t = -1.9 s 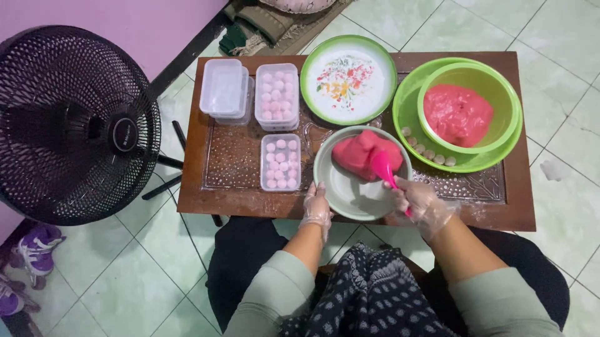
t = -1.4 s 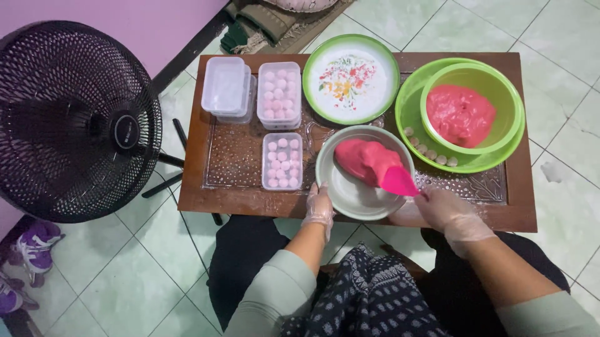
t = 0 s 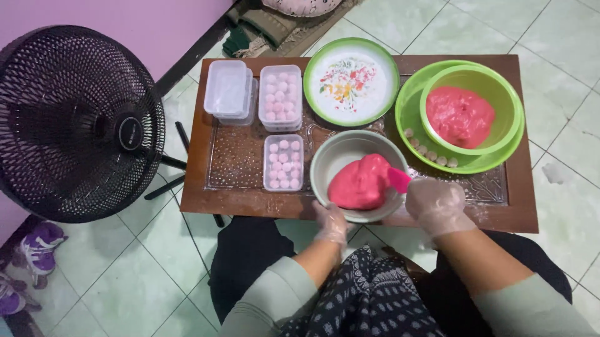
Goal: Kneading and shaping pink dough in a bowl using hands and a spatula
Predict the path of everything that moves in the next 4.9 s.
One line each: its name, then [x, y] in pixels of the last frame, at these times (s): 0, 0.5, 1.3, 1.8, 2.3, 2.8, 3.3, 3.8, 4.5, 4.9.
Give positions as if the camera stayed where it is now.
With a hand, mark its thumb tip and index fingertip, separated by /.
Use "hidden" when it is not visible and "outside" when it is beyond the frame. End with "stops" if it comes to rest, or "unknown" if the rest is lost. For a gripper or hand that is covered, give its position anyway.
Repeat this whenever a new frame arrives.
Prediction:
gray-green mixing bowl: [359, 176] [362, 173] [360, 173] [361, 173] [366, 173] [370, 173] [372, 176] [374, 179] [361, 173] [361, 172]
smooth lump of pink dough: [359, 183] [348, 181] [359, 180] [355, 180] [345, 174] [348, 170] [348, 172] [353, 170] [379, 153] [388, 150]
bright pink plastic spatula: [400, 181] [350, 164] [394, 154] [381, 183] [376, 180] [371, 177] [372, 180] [372, 183] [399, 167] [418, 158]
left hand: [329, 200]/[319, 196] [327, 195]/[318, 183] [326, 191]/[315, 179] [327, 190]/[317, 180] [334, 189]/[323, 178] [331, 185]/[324, 173] [336, 189]/[327, 175] [337, 185]/[331, 170] [324, 185]/[316, 173] [325, 185]/[316, 173]
right hand: [416, 196]/[418, 204] [364, 178]/[367, 176] [412, 157]/[412, 165] [383, 189]/[394, 189] [364, 176]/[370, 183] [380, 181]/[379, 189] [369, 180]/[372, 188] [375, 184]/[375, 194] [400, 169]/[398, 180] [430, 165]/[440, 177]

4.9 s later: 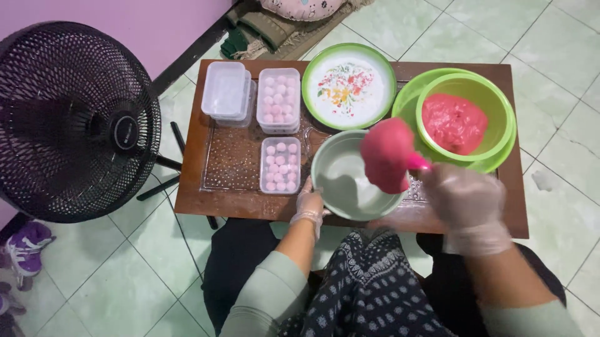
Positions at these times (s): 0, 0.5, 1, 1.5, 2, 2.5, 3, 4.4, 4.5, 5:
smooth lump of pink dough: [387, 154] [349, 182] [350, 178] [351, 177] [350, 179] [349, 178] [349, 176] [359, 170] [357, 170] [354, 172]
bright pink plastic spatula: [417, 163] [370, 162] [392, 173] [359, 172] [367, 191] [362, 196] [358, 201] [391, 201] [390, 197] [373, 179]
left hand: [323, 188]/[314, 176] [324, 187]/[315, 176] [318, 184]/[310, 176] [337, 200]/[339, 206] [341, 206]/[328, 202] [347, 210]/[328, 206] [349, 209]/[327, 206] [317, 182]/[311, 176] [319, 183]/[312, 177] [321, 188]/[309, 178]
right hand: [429, 170]/[438, 182] [393, 173]/[402, 182] [415, 181]/[415, 192] [379, 191]/[380, 197] [380, 208]/[383, 213] [371, 216]/[377, 214] [363, 204]/[366, 214] [398, 214]/[395, 214] [400, 212]/[394, 214] [385, 193]/[392, 197]

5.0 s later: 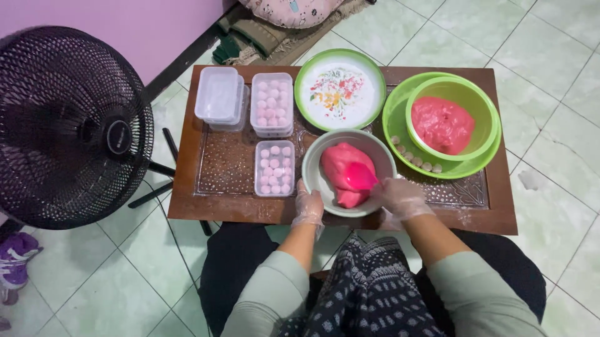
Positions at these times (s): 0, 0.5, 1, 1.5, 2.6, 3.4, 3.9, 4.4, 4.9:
smooth lump of pink dough: [347, 171] [346, 173] [346, 172] [341, 174] [341, 173] [347, 188] [345, 181] [338, 179] [340, 175]
bright pink plastic spatula: [365, 178] [375, 161] [368, 179] [351, 160] [347, 150] [362, 204] [366, 149] [361, 177] hidden
left hand: [314, 190]/[302, 180] [324, 192]/[308, 186] [324, 193]/[307, 190] [325, 202]/[308, 199] [311, 185]/[301, 173] [314, 183]/[306, 174] [316, 185]/[308, 172] [314, 180]/[305, 170] [328, 185]/[317, 166]
right hand: [377, 191]/[384, 195] [392, 175]/[401, 177] [396, 187]/[398, 196] [378, 174]/[378, 180] [359, 159]/[361, 164] [387, 216]/[389, 220] [386, 152]/[389, 160] [367, 182]/[377, 183] [358, 180]/[361, 187]

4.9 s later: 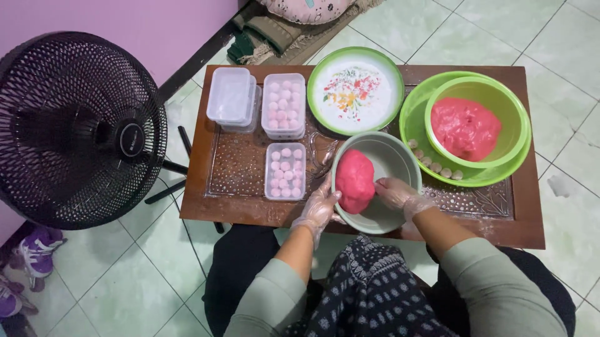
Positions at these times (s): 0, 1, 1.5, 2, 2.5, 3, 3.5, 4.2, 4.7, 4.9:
gray-green mixing bowl: [376, 183] [379, 185] [383, 184] [375, 184] [369, 179] stops
smooth lump of pink dough: [354, 180] [360, 176] [361, 175] [368, 170] [404, 144] [360, 183] [365, 185] [361, 181] stops
bright pink plastic spatula: hidden hidden hidden hidden hidden [372, 168] [374, 201] [350, 181] [380, 194] [375, 196]
left hand: [341, 192]/[331, 171] [344, 190]/[337, 169] [339, 188]/[334, 170] [332, 186]/[326, 171] [329, 187]/[319, 175] [332, 190]/[320, 177] [333, 189]/[323, 177] [349, 208]/[344, 211] [336, 196]/[322, 193] [329, 202]/[327, 199]
right hand: [374, 185]/[377, 193] [379, 194]/[375, 197] [381, 195]/[374, 195] [385, 190]/[381, 193] [426, 164]/[425, 167] [397, 180]/[396, 186] [400, 207]/[400, 211] [374, 189]/[373, 197] [400, 213]/[402, 218] [389, 216]/[393, 218]

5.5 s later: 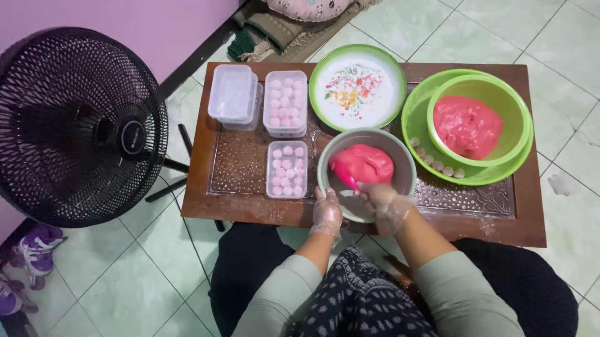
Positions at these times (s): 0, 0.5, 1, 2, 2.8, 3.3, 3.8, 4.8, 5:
smooth lump of pink dough: [362, 166] [372, 167] [371, 170] [366, 176] [365, 176] [359, 179] [362, 165] [366, 178] [364, 178]
bright pink plastic spatula: [348, 179] [389, 165] [387, 172] [372, 169] [381, 178] [364, 175] [346, 172] [394, 169] [399, 162]
left hand: [330, 190]/[318, 188] [329, 190]/[318, 186] [330, 190]/[319, 188] [321, 177]/[308, 175] [321, 186]/[313, 183] [320, 184]/[315, 181] [321, 187]/[317, 183] [329, 191]/[317, 182] [327, 187]/[315, 178]
right hand: [356, 184]/[359, 196] [398, 178]/[392, 176] [391, 193]/[393, 194] [391, 179]/[396, 188] [405, 186]/[404, 193] [376, 215]/[384, 213] [352, 182]/[357, 197] [409, 177]/[416, 178] [423, 167]/[425, 171]

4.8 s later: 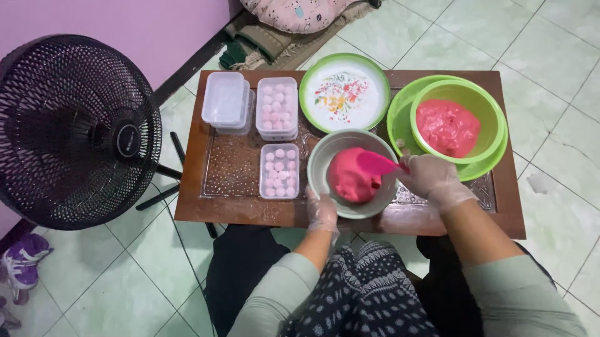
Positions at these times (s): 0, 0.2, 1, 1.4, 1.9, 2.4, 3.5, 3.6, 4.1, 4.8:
bright pink plastic spatula: [380, 165] [384, 158] [386, 174] [379, 190] [366, 193] [352, 200] [341, 184] [346, 170] [386, 156] [388, 170]
right hand: [394, 170]/[401, 173] [406, 161]/[408, 165] [402, 184]/[414, 195] [402, 185]/[408, 198] [380, 195]/[389, 203] [366, 199]/[373, 207] [361, 201]/[365, 198] [363, 182]/[364, 190] [400, 159]/[406, 165] [399, 186]/[404, 188]

